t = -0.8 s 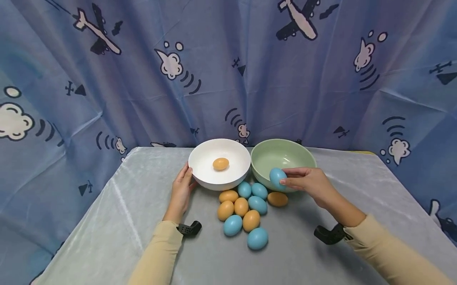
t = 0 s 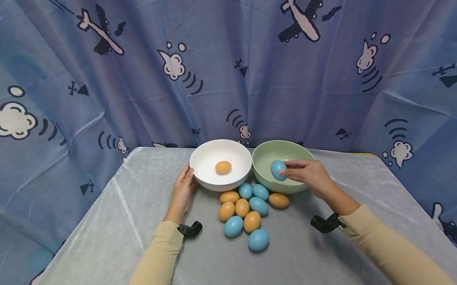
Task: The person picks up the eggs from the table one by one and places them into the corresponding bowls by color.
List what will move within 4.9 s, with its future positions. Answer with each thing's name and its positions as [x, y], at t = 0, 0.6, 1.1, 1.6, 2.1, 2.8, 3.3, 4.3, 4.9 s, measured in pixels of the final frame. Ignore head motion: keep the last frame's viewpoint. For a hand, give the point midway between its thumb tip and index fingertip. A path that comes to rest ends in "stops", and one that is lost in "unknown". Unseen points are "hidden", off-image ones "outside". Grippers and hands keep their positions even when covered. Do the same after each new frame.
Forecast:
blue egg: [279, 170] [277, 164] [277, 161] [277, 162] [277, 162] [272, 163] [271, 163] [274, 168] [272, 168]
right hand: [288, 167] [286, 163] [284, 159] [283, 160] [283, 161] [281, 161] [281, 162] [280, 165] [280, 167]

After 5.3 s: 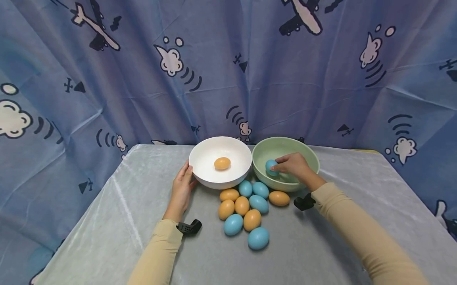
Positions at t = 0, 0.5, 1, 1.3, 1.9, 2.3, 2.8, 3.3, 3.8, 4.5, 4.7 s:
right hand: [280, 165] [280, 166] [279, 165] [280, 163] [286, 165] [293, 179] [300, 194] [302, 197] [298, 199] [293, 199] [292, 199]

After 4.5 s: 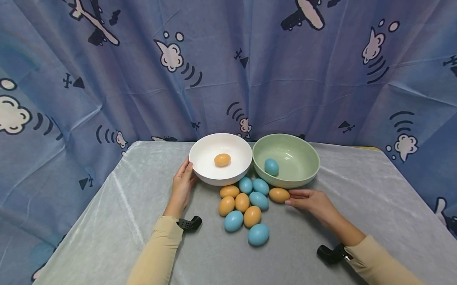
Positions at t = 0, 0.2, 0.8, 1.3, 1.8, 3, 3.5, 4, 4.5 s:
orange egg: [280, 195] [280, 195] [278, 198] [277, 198] [278, 198] [275, 192] [270, 185] [262, 181] [256, 171]
right hand: [294, 196] [293, 196] [289, 196] [286, 196] [288, 195] [284, 188] [279, 181] [272, 177] [266, 168]

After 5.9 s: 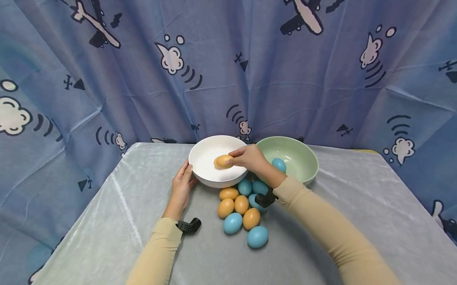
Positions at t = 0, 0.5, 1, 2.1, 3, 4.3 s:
orange egg: [226, 162] [220, 163] [220, 168] [223, 171] stops
right hand: [235, 159] [230, 162] [229, 166] [230, 169] [230, 170] [243, 168]

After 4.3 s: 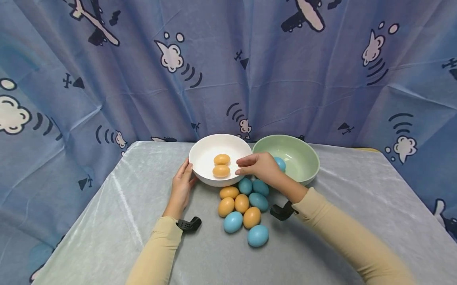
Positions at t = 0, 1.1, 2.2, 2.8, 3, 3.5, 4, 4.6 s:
right hand: [243, 167] [271, 199] [272, 221] [269, 225] [269, 225] [268, 228] stops

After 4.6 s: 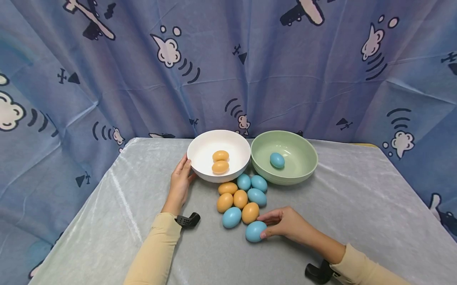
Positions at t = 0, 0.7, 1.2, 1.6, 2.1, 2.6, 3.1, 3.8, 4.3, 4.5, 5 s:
blue egg: [256, 231] [258, 230] [263, 215] [265, 206] [269, 193] [273, 181] [276, 170] [276, 165] stops
right hand: [265, 227] [266, 226] [272, 212] [275, 202] [279, 189] [283, 176] [286, 165] stops

